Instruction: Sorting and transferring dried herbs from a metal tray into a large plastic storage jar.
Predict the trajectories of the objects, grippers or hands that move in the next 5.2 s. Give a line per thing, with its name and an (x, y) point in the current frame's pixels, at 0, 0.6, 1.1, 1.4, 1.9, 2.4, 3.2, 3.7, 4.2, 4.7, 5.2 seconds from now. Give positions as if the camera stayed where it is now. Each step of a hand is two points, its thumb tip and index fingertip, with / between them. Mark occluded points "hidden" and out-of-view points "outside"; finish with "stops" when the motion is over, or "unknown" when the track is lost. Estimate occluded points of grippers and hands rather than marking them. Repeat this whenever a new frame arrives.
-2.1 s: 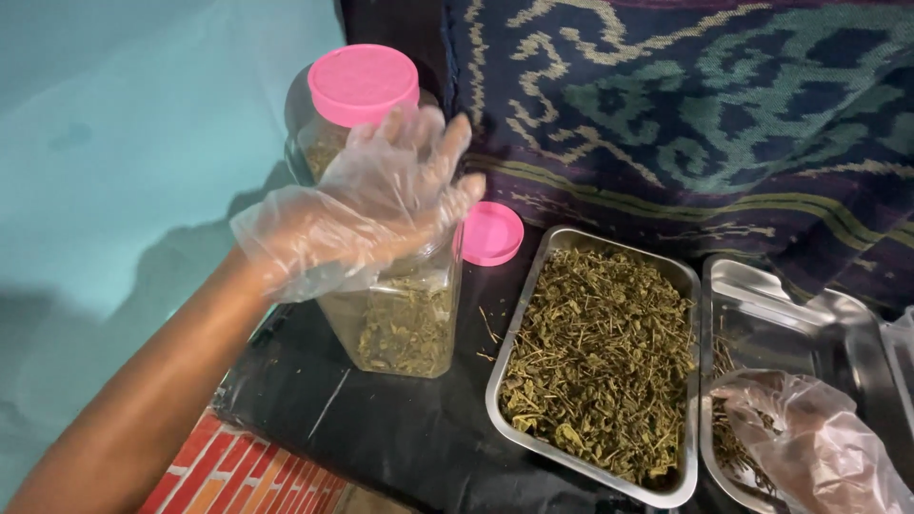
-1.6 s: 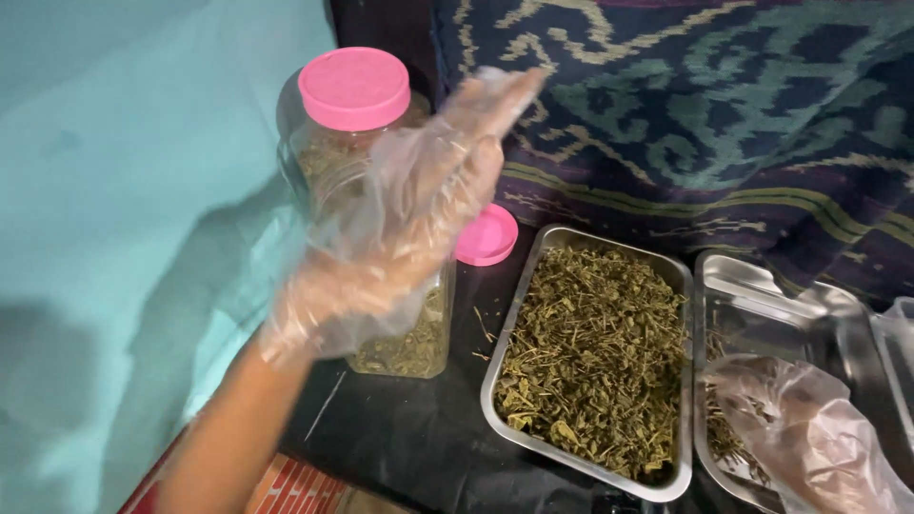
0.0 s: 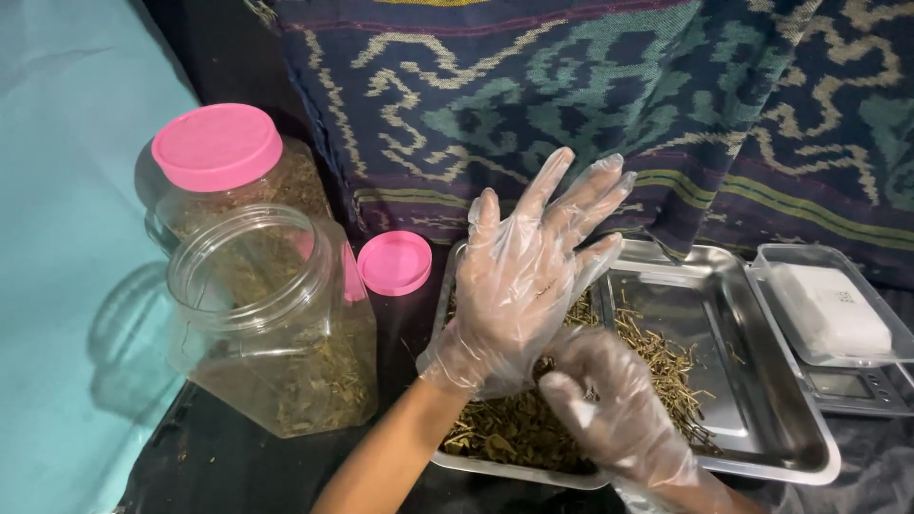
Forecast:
thin dried herb stem: hidden hidden hidden hidden hidden hidden hidden hidden hidden (519, 331) (528, 303)
left hand: (489, 191)/(570, 152) (504, 200)/(591, 173) (502, 194)/(591, 166) (474, 174)/(545, 147) (470, 176)/(503, 163) (484, 169)/(511, 158) (475, 165)/(507, 154) (472, 164)/(506, 156) (462, 162)/(499, 155) (453, 161)/(492, 154) (440, 169)/(483, 157)
right hand: (545, 369)/(553, 359) (560, 328)/(556, 339) (565, 329)/(565, 327) (588, 319)/(587, 282) (558, 321)/(549, 250) (519, 354)/(491, 321) (510, 345)/(505, 313) (562, 313)/(531, 320) (563, 296)/(529, 295) (530, 326)/(520, 310) (542, 287)/(518, 299)

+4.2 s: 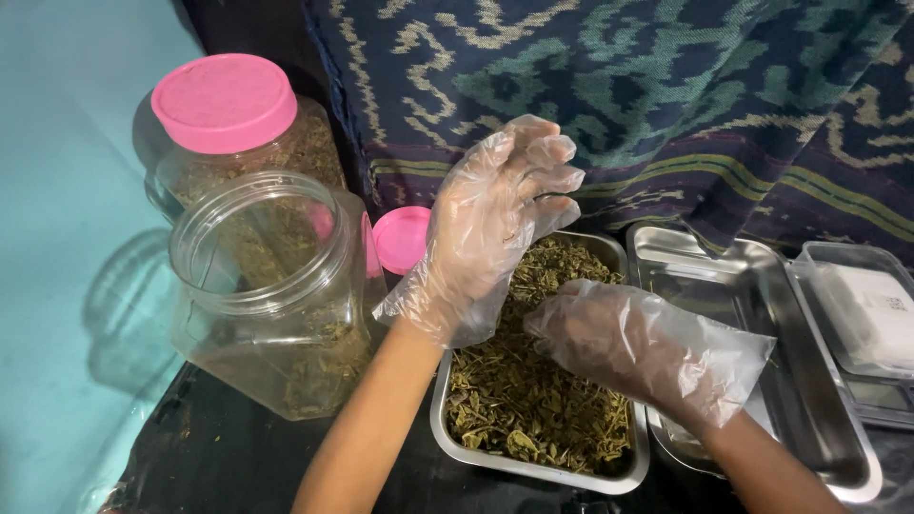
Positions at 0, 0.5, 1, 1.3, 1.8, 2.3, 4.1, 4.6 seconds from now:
thin dried herb stem: hidden (542, 322) (562, 297) (592, 280) (583, 288) (584, 275) (639, 305) (703, 331)
left hand: (509, 137)/(551, 131) (497, 136)/(542, 129) (478, 144)/(529, 133) (450, 154)/(500, 137) (456, 195)/(500, 182) (506, 231)/(524, 222) (552, 293)/(552, 262) (546, 294)/(554, 262)
right hand: (595, 289)/(557, 286) (555, 318)/(544, 301) (575, 279)/(554, 294) (613, 273)/(577, 307) (620, 290)/(585, 312) (614, 299)/(599, 288) (674, 336)/(672, 309) (722, 356)/(726, 336)

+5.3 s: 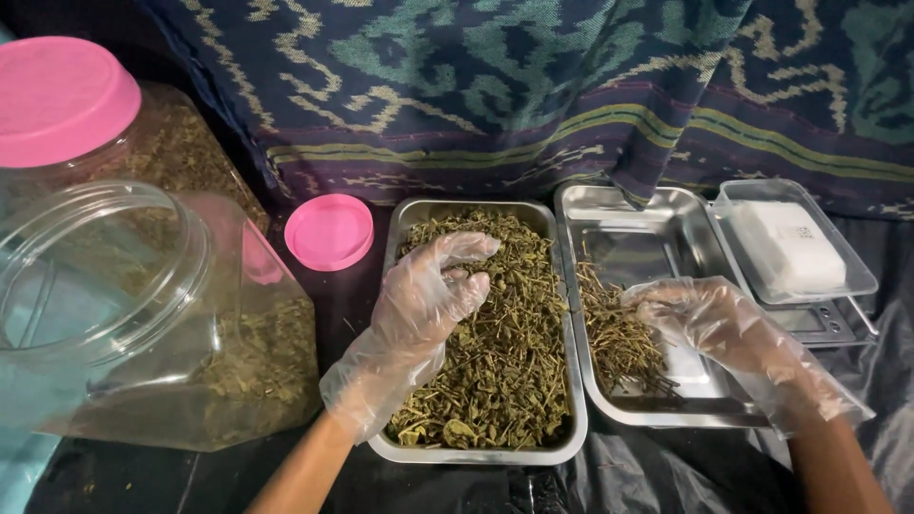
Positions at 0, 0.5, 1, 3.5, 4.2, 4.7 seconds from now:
left hand: (485, 279)/(485, 243) (487, 283)/(490, 246) (487, 284)/(489, 248) (503, 282)/(507, 256) stops
right hand: (728, 335)/(662, 317) (652, 314)/(640, 313) (646, 316)/(630, 294) (618, 331)/(600, 316) (651, 313)/(604, 325) (614, 333)/(604, 310)

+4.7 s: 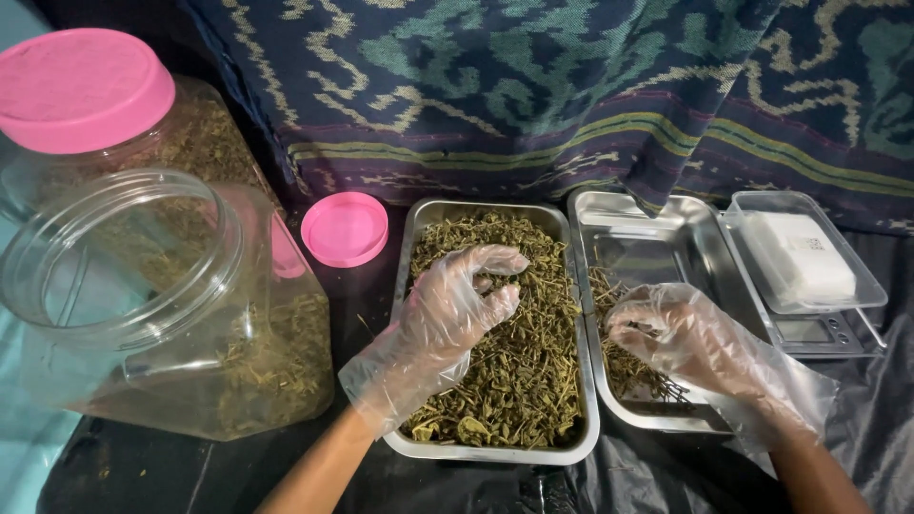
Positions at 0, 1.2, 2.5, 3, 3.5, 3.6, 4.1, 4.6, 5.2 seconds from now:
small dried leaf piece: (611, 327) (618, 325) (417, 217) (45, 221) hidden hidden hidden hidden hidden
left hand: (515, 288)/(521, 259) (516, 285)/(517, 259) (509, 308)/(507, 269) (455, 265)/(436, 233) (437, 275)/(455, 233) (430, 277)/(460, 230) (407, 244)/(429, 223) (397, 248)/(431, 227) (377, 254)/(420, 222)
right hand: (618, 337)/(608, 315) (628, 336)/(625, 338) (415, 220)/(419, 207) (67, 207)/(29, 215) (434, 234)/(403, 202) (491, 264)/(468, 232) (571, 263)/(550, 240) (579, 306)/(557, 262) (540, 331)/(534, 276)

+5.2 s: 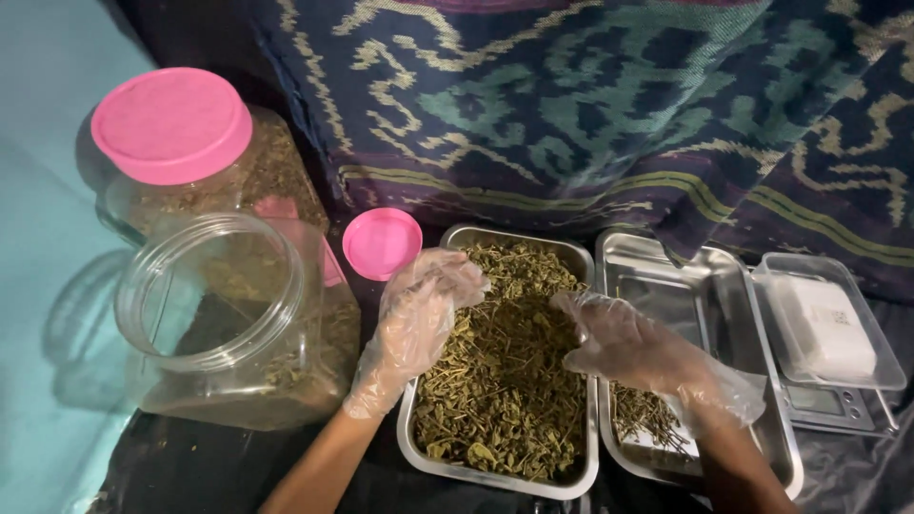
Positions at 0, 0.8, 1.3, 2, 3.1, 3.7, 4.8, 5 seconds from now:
left hand: (420, 284)/(460, 253) (426, 279)/(464, 255) (425, 274)/(467, 251) (429, 264)/(484, 241) (397, 260)/(445, 230) (384, 264)/(438, 223) stops
right hand: (557, 363)/(557, 308) (529, 337)/(533, 304) (554, 349)/(546, 309) (521, 367)/(528, 341) (537, 339)/(538, 288) (490, 328)/(509, 286) (490, 346)/(510, 297) (487, 337)/(509, 293)

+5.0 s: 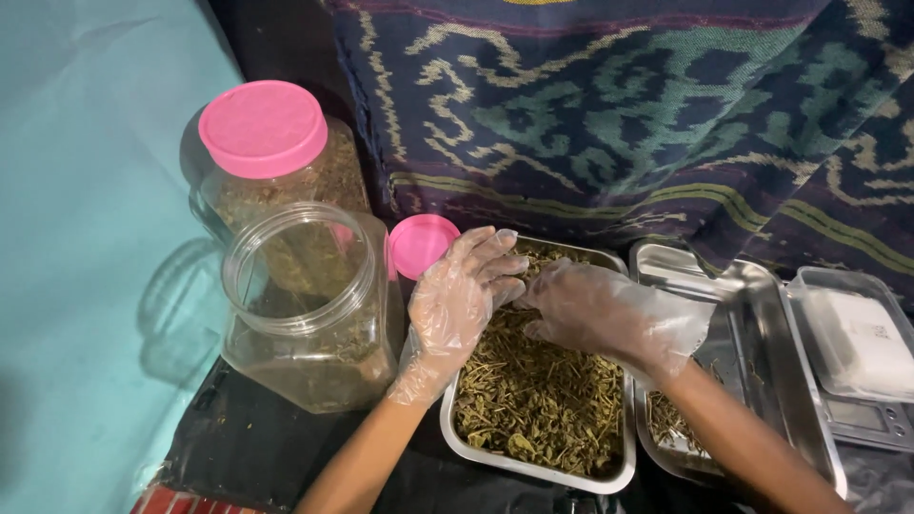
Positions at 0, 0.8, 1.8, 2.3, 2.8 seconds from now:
small bunch of dried herbs: (523, 303) (550, 302) (518, 330) (520, 328) (534, 342)
left hand: (442, 260)/(491, 229) (431, 254)/(475, 222) (479, 275)/(536, 280) (489, 278)/(551, 269) (506, 286)/(557, 293)
right hand: (525, 336)/(546, 297) (551, 315)/(552, 282) (591, 318)/(562, 297) (625, 307)/(582, 301) (592, 330)/(571, 298)

